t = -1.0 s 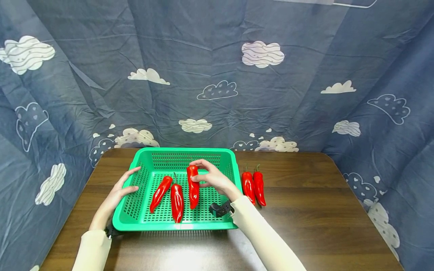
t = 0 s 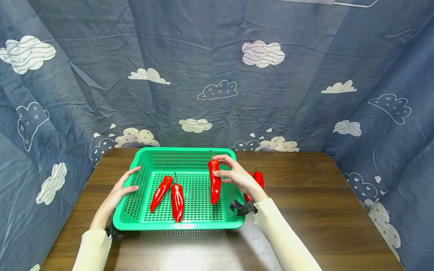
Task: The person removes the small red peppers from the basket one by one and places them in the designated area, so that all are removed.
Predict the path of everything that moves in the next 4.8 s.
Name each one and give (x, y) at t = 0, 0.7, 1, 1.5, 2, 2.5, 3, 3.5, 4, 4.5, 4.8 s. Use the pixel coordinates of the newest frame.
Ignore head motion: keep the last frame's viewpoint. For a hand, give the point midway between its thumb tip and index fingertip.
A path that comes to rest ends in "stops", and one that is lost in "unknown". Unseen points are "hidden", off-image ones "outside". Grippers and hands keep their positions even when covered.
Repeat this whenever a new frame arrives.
small red pepper: (215, 182) (230, 182) (236, 181) (245, 182) (251, 183) (259, 184) (264, 187) stops
right hand: (219, 165) (234, 165) (242, 164) (251, 165) (257, 167) (264, 170) (270, 173) (276, 172) stops

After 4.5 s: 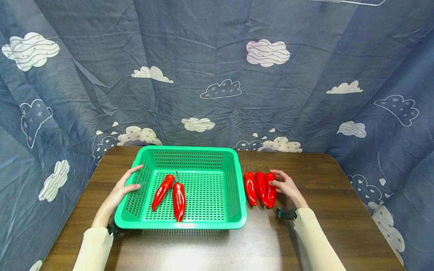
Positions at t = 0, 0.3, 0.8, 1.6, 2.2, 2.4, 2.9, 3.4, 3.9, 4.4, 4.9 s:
right hand: (275, 175) (276, 175) (281, 172) (271, 167) (257, 165) (252, 165) (240, 164) (229, 164) (219, 166) (211, 169) (202, 172)

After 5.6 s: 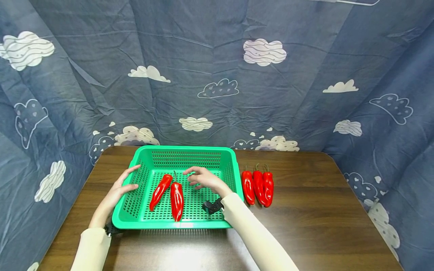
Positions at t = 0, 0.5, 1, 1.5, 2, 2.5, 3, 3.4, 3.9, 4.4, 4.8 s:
small red pepper: (177, 201) (177, 201) (177, 201) (177, 201) (177, 201) (179, 196) (183, 189) (186, 187) (192, 184) (199, 182) (207, 181)
right hand: (192, 176) (187, 180) (183, 184) (180, 187) (182, 187) (183, 182) (188, 176) (192, 173) (197, 169) (205, 168) (212, 166)

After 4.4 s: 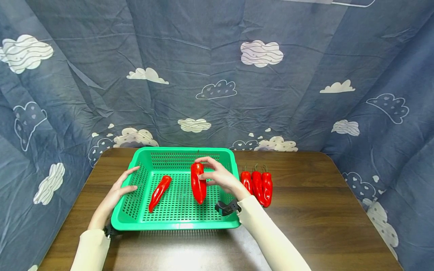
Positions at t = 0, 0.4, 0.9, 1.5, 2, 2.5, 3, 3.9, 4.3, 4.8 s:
small red pepper: (198, 183) (206, 181) (215, 180) (225, 178) (234, 178) (239, 179) (248, 181) (261, 182) (269, 183) (275, 185)
right hand: (204, 169) (211, 167) (220, 164) (231, 163) (240, 163) (247, 164) (255, 165) (268, 168) (275, 168) (281, 170)

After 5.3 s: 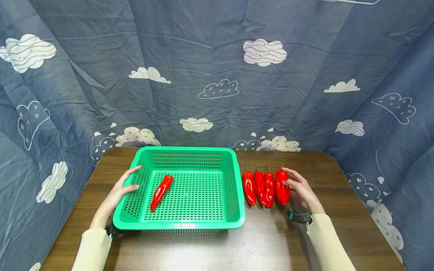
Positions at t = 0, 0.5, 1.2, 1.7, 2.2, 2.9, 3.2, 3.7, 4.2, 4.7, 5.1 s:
right hand: (288, 174) (287, 176) (287, 177) (293, 174) (290, 169) (270, 164) (259, 163) (244, 161) (229, 161) (218, 163) (210, 165)

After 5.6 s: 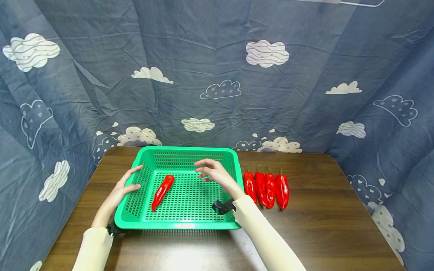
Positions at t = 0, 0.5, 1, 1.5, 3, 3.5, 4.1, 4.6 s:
small red pepper: (162, 193) (162, 193) (162, 193) (162, 193) (164, 192) (172, 189) (179, 184) (186, 180)
right hand: (204, 167) (197, 169) (188, 172) (182, 176) (176, 181) (179, 177) (183, 173) (190, 170)

